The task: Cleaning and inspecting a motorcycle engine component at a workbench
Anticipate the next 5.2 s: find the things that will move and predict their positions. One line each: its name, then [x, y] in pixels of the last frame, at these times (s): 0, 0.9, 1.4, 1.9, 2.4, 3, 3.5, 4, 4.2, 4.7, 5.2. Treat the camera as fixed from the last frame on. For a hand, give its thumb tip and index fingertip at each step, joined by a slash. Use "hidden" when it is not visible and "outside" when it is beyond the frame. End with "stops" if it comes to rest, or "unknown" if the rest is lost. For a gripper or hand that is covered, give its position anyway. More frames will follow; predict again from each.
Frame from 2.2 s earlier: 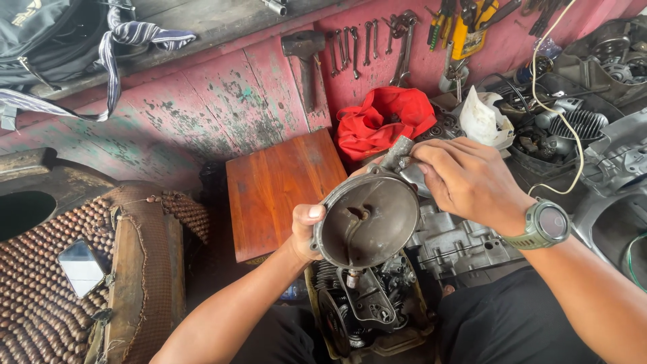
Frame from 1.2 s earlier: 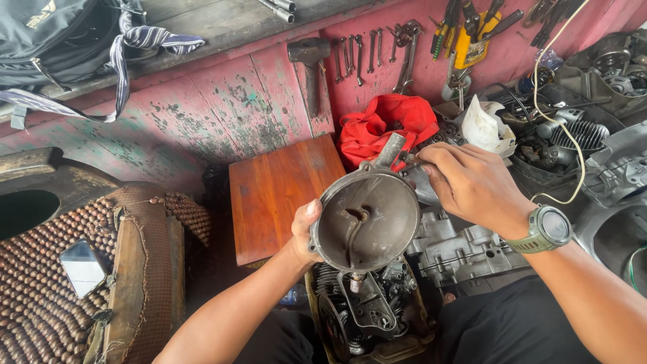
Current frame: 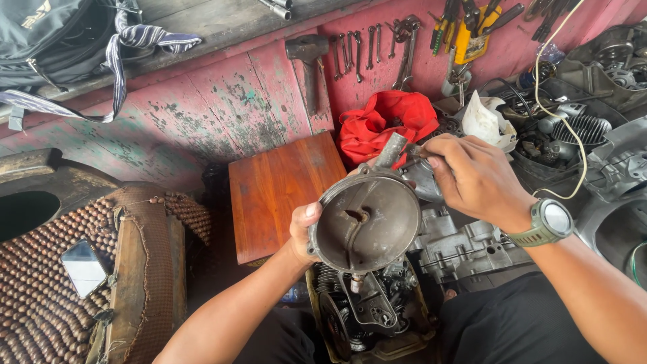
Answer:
round metal engine cover with spout: [366, 220] [371, 224] [377, 220] [382, 215] [383, 215] [382, 216] [383, 216] [385, 220] stops
small blue-handled brush: [419, 153] [418, 163] [428, 158] [423, 165] [419, 174] [424, 164] [415, 176] [424, 164] [418, 182] [423, 164] [419, 182]
left hand: [329, 192]/[381, 190] [324, 204]/[383, 173] [345, 243]/[386, 160] [376, 258]/[390, 168] [377, 265]/[390, 162] [371, 264]/[387, 162] [371, 262]/[385, 160] [365, 262]/[387, 160] [361, 261]/[389, 161] stops
right hand: [432, 156]/[427, 147] [431, 165]/[427, 159] [443, 157]/[436, 151] [436, 166]/[431, 156] [432, 171]/[419, 162] [440, 164]/[431, 154] [429, 172]/[417, 163] [442, 164]/[430, 154] [430, 175]/[414, 167] [443, 167]/[427, 153] [432, 178]/[423, 171]

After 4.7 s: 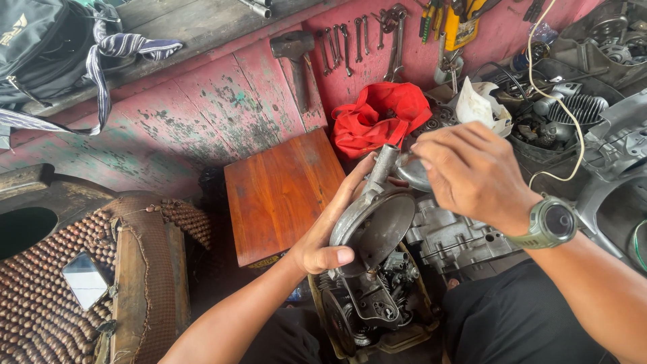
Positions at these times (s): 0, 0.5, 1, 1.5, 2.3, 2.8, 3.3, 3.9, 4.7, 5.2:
round metal engine cover with spout: [373, 222] [372, 218] [370, 220] [373, 219] [369, 220] [362, 209] [360, 207] [357, 200] [356, 196] [354, 192]
small blue-handled brush: [409, 157] [407, 176] [413, 161] [408, 174] [406, 176] [408, 174] [403, 182] [402, 178] [399, 173] [396, 169]
left hand: [346, 258]/[375, 149] [348, 256]/[373, 154] [351, 263]/[375, 158] [351, 261]/[375, 160] [348, 262]/[373, 162] [355, 254]/[361, 151] [364, 252]/[357, 150] [367, 246]/[349, 143] [372, 236]/[344, 145] [372, 240]/[335, 137]
right hand: [430, 159]/[412, 146] [419, 171]/[410, 165] [426, 161]/[422, 151] [422, 169]/[415, 162] [420, 174]/[412, 163] [428, 170]/[414, 164] [416, 176]/[405, 171] [417, 174]/[406, 168] [413, 177]/[405, 167] [415, 175]/[402, 163]

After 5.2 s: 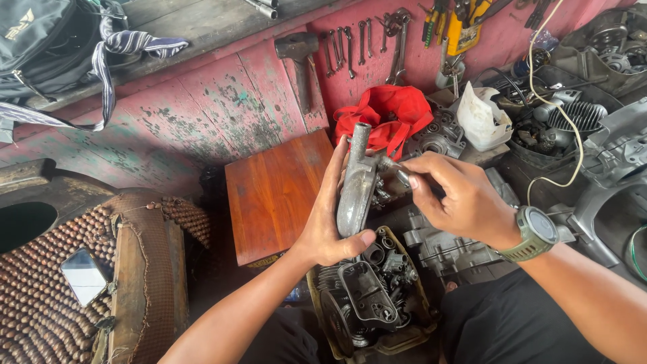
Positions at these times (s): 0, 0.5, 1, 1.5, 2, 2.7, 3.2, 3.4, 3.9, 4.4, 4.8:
round metal engine cover with spout: [357, 194] [356, 195] [356, 195] [357, 195] [359, 194] [361, 194] [364, 199] stops
small blue-handled brush: [398, 172] [394, 185] [395, 180] [387, 197] [392, 187] [388, 195] [393, 177] [386, 189] [392, 177] [391, 183] [397, 180]
left hand: [374, 242]/[339, 140] [371, 239]/[337, 139] [372, 237]/[340, 139] [369, 239]/[336, 138] [369, 240]/[336, 138] [368, 237]/[338, 139] [367, 236]/[352, 147] stops
right hand: [416, 178]/[404, 167] [410, 191]/[399, 184] [410, 192]/[396, 175] [407, 208]/[390, 193] [410, 200]/[396, 183] [406, 203]/[392, 192] [411, 188]/[402, 180] [406, 200]/[391, 191] [410, 190]/[394, 177] [408, 192]/[394, 183] [411, 183]/[400, 172]

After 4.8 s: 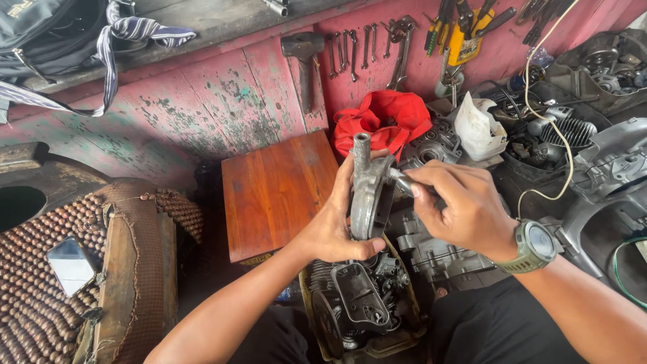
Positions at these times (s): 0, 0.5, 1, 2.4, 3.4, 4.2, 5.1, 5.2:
round metal engine cover with spout: [370, 198] [372, 200] [369, 205] [369, 215] [369, 214] [366, 211] [371, 212] [366, 210]
small blue-handled brush: [402, 182] [387, 208] [428, 158] [416, 182] [416, 182] [416, 173] [411, 180] [416, 172]
left hand: [384, 248]/[360, 146] [377, 252]/[363, 147] [347, 250]/[357, 144] [331, 235]/[372, 152] [340, 245]/[378, 155] [340, 236]/[377, 157] [349, 247]/[382, 164] [342, 242]/[372, 158]
right hand: [416, 185]/[406, 174] [409, 212]/[394, 205] [443, 159]/[434, 152] [430, 180]/[422, 181] [431, 178]/[426, 180] [436, 177]/[425, 168] [429, 184]/[419, 177] [435, 175]/[425, 168]

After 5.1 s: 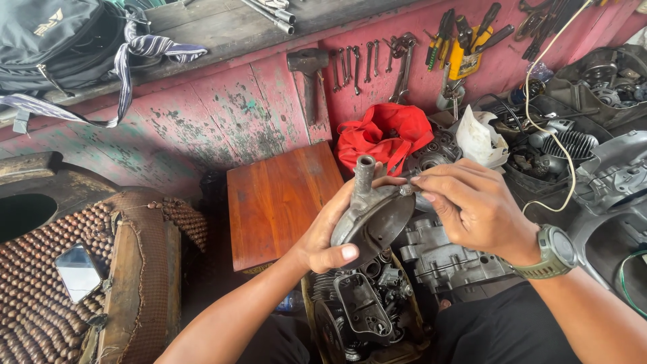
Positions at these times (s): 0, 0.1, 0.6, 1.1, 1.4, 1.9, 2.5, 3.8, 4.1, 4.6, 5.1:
round metal engine cover with spout: [373, 219] [367, 217] [373, 215] [378, 191] [407, 205] [400, 211] [397, 206] [395, 207] stops
small blue-handled brush: [411, 189] [416, 182] [444, 171] [436, 179] [446, 163] [439, 171] [430, 165] [429, 166] [428, 167] [437, 154] [439, 156]
left hand: [352, 252]/[384, 173] [344, 247]/[374, 168] [340, 220]/[370, 173] [340, 173]/[354, 140] [373, 206]/[385, 151] [387, 227]/[411, 177] [397, 244]/[400, 157] [396, 245]/[399, 162] [399, 245]/[404, 164] [400, 240]/[402, 161] [398, 240]/[401, 163]
right hand: [429, 193]/[419, 186] [435, 184]/[425, 177] [453, 165]/[447, 155] [419, 173]/[427, 156] [434, 164]/[440, 156] [431, 173]/[427, 162] [436, 171]/[430, 164] [441, 165]/[435, 163] [443, 158]/[439, 168] [431, 174]/[421, 186] [431, 173]/[420, 187]

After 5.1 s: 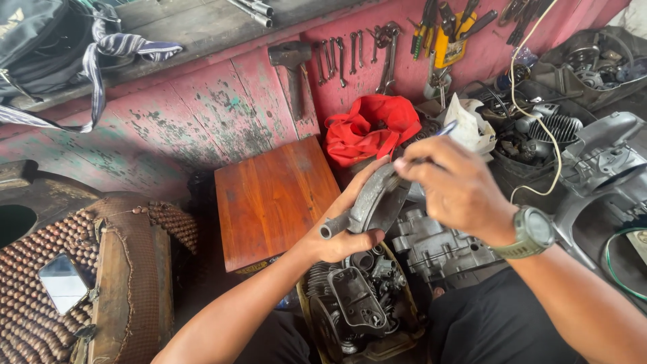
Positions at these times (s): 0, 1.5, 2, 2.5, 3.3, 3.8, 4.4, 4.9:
round metal engine cover with spout: [379, 201] [376, 202] [364, 198] [370, 197] [372, 196] [371, 193] [372, 195] [369, 191]
small blue-handled brush: [425, 149] [433, 142] [416, 165] [411, 185] [409, 209] [400, 212] [411, 210] [388, 185]
left hand: [387, 236]/[387, 157] [372, 239]/[377, 151] [357, 229]/[371, 197] [372, 236]/[366, 144] [385, 236]/[366, 145] [385, 234]/[364, 147] [385, 236]/[365, 147] [382, 229]/[363, 143]
right hand: [417, 167]/[407, 181] [420, 148]/[415, 159] [427, 155]/[423, 167] [411, 174]/[408, 176] [409, 168]/[407, 163] [403, 174]/[404, 172] [408, 168]/[411, 170] [387, 196]/[391, 198]

